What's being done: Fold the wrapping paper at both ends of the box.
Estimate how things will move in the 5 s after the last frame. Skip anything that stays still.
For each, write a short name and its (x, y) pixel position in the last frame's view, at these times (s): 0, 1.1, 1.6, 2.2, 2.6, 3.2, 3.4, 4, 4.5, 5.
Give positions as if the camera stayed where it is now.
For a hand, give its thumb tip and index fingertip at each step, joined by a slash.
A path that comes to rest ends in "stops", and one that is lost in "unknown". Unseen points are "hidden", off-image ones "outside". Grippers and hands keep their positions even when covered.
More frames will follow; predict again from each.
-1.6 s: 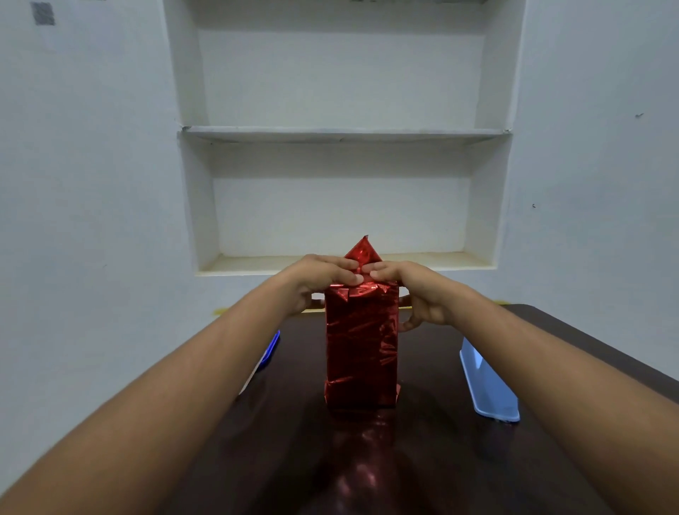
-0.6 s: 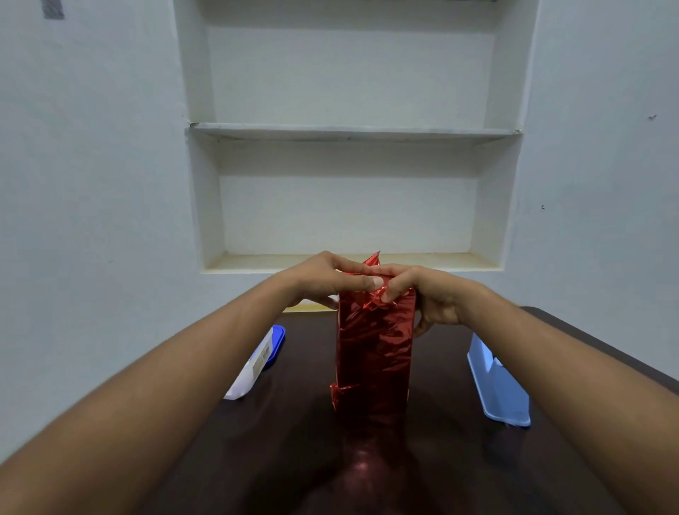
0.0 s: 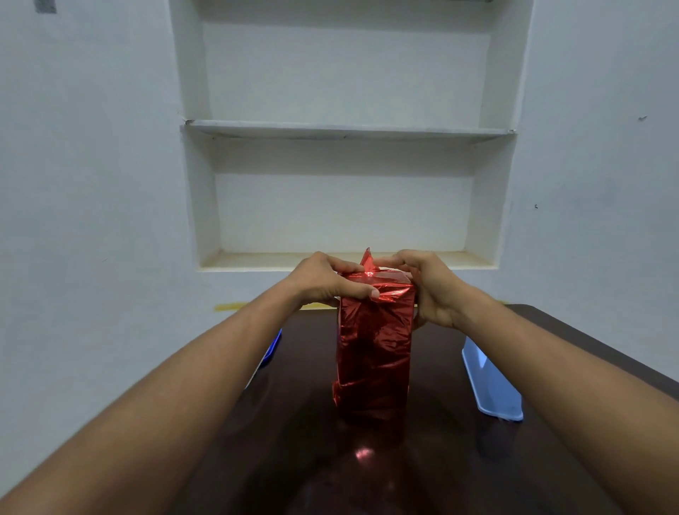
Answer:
box wrapped in red foil paper: (375, 340) (389, 342) stops
piece of clear tape: hidden hidden hidden hidden hidden (464, 309) (428, 272) (399, 274) (394, 277) (401, 275)
left hand: (377, 296)/(368, 275) (392, 291)/(382, 270) stops
right hand: (385, 270)/(369, 275) (498, 359)/(507, 358) (501, 358)/(504, 353) (503, 375)/(505, 366) (508, 386)/(515, 387) (469, 307)/(465, 300) (429, 280)/(434, 271) (386, 272)/(399, 267) (386, 277)/(396, 272) (371, 279)/(399, 268)

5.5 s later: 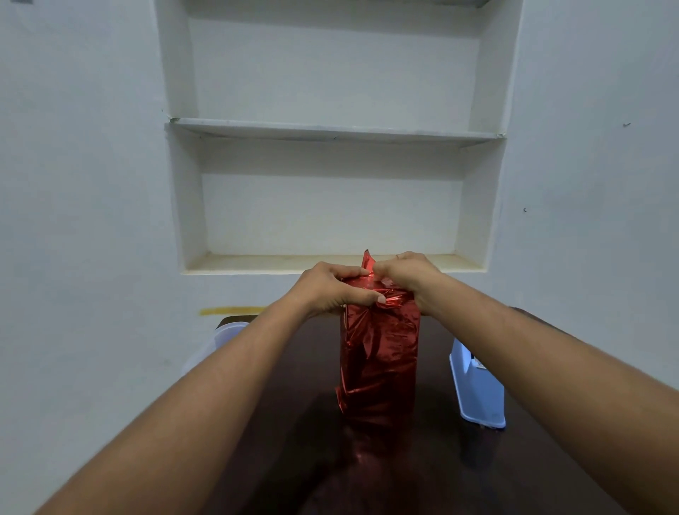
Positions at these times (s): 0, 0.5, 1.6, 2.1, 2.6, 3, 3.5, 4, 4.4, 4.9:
left hand: (383, 299)/(376, 276) (377, 298)/(342, 239) (375, 258)/(371, 251) (375, 253)/(372, 253) (374, 264)/(365, 263) (373, 274)/(366, 268) (364, 274)/(358, 279) (362, 284)/(359, 283) stops
right hand: (372, 279)/(378, 274) (375, 277)/(371, 280) (377, 297)/(382, 300) (376, 282)/(390, 295) (374, 272)/(369, 259) (378, 285)/(375, 258) (378, 285)/(376, 252) (372, 285)/(373, 251) (366, 282)/(369, 262) (368, 287)/(367, 282)

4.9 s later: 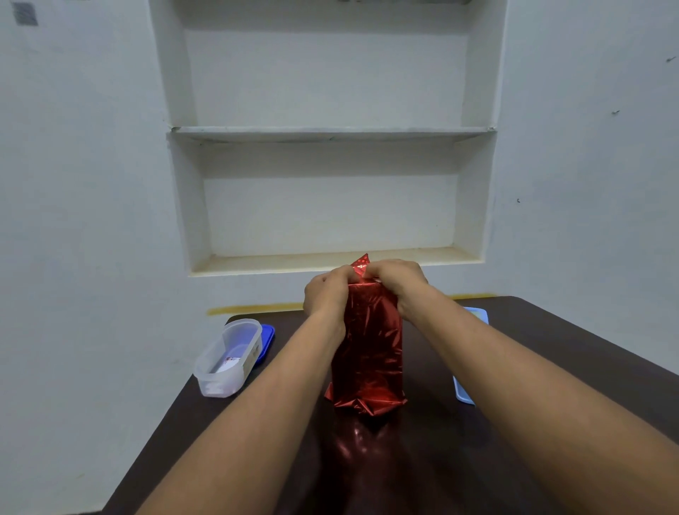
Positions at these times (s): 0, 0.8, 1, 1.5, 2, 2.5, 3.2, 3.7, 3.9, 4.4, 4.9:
piece of clear tape: hidden hidden hidden hidden hidden hidden (417, 268) (374, 252) (363, 261) (356, 268) (357, 274)
right hand: (365, 279)/(364, 275) (472, 340)/(485, 350) (465, 341)/(478, 345) (482, 350)/(486, 351) (472, 347)/(481, 355) (476, 368)/(488, 363) (424, 266)/(418, 261) (375, 239)/(371, 241) (367, 256)/(362, 256) (357, 265)/(356, 267) (356, 273)/(357, 270)

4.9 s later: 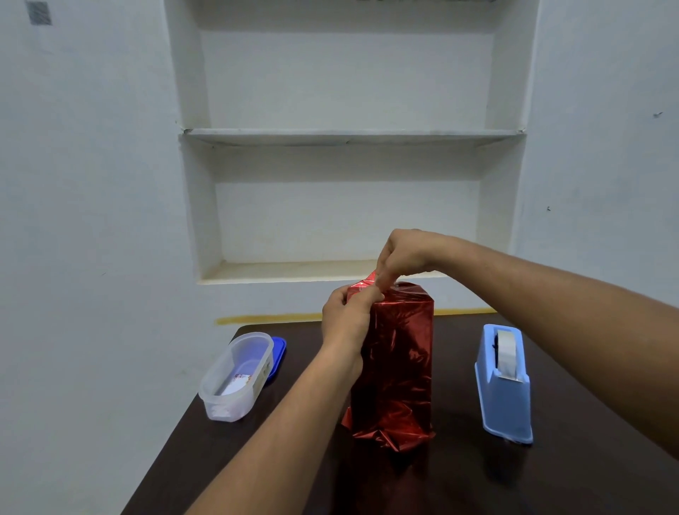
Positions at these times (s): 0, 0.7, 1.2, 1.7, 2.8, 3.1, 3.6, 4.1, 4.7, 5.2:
left hand: (386, 292)/(376, 289) (361, 290)/(358, 297) (357, 294)/(356, 299) (358, 288)/(356, 295) (400, 275)/(400, 270) (397, 262)/(405, 254) (404, 274)/(388, 276) (405, 264)/(402, 262) (397, 261)/(406, 260) (396, 263)/(400, 264)
right hand: (378, 287)/(379, 284) (372, 294)/(391, 271) (417, 264)/(401, 266) (376, 290)/(367, 294) (423, 325)/(411, 316) (418, 303)/(422, 304) (403, 283)/(406, 305) (406, 284)/(424, 309) (405, 287)/(423, 307) (413, 279)/(414, 261)

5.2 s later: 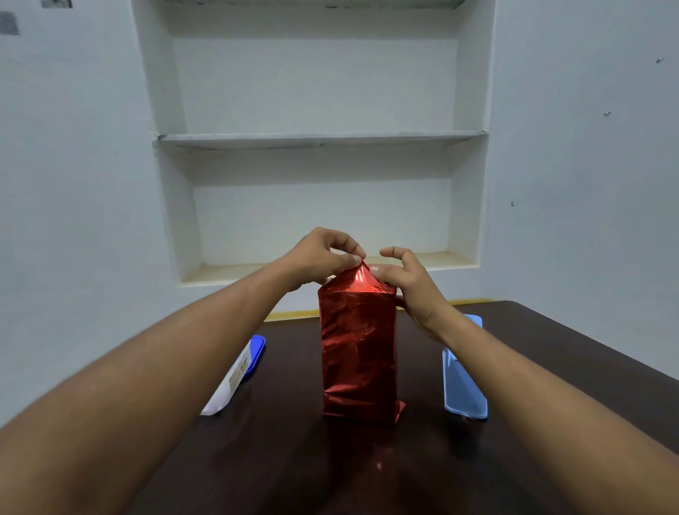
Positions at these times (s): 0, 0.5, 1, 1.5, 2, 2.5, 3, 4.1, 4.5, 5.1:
left hand: (357, 258)/(361, 259) (353, 276)/(359, 275) (353, 280)/(358, 279) (346, 291)/(346, 285) (347, 292)/(349, 287) (344, 292)/(341, 288) stops
right hand: (370, 272)/(375, 256) (362, 271)/(365, 254) (372, 288)/(366, 258) (369, 285)/(356, 273) (361, 282)/(360, 269) (474, 331)/(483, 335) (447, 371)/(475, 361) (464, 343)/(458, 337) (459, 338)/(458, 332) (463, 362)/(464, 358)

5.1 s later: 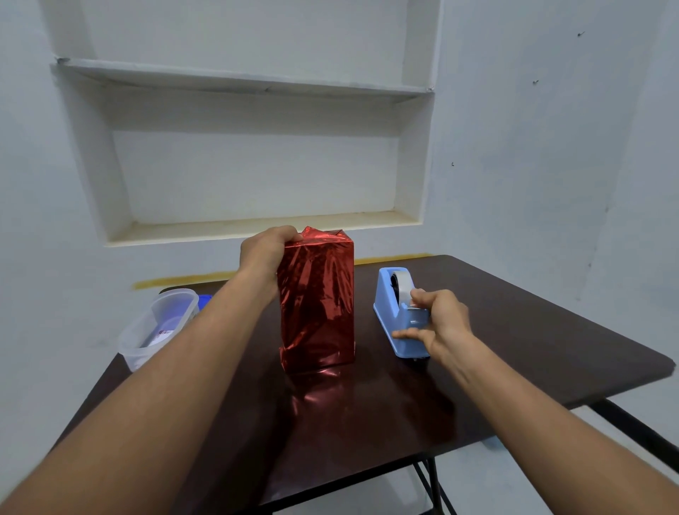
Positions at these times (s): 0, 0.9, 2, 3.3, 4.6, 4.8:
piece of clear tape: hidden hidden (384, 259) (301, 228) hidden hidden
right hand: (407, 301)/(408, 299) (405, 315)/(408, 311) (392, 258)/(382, 250) (302, 225)/(296, 225) (312, 229)/(305, 226) (311, 234)/(304, 233)

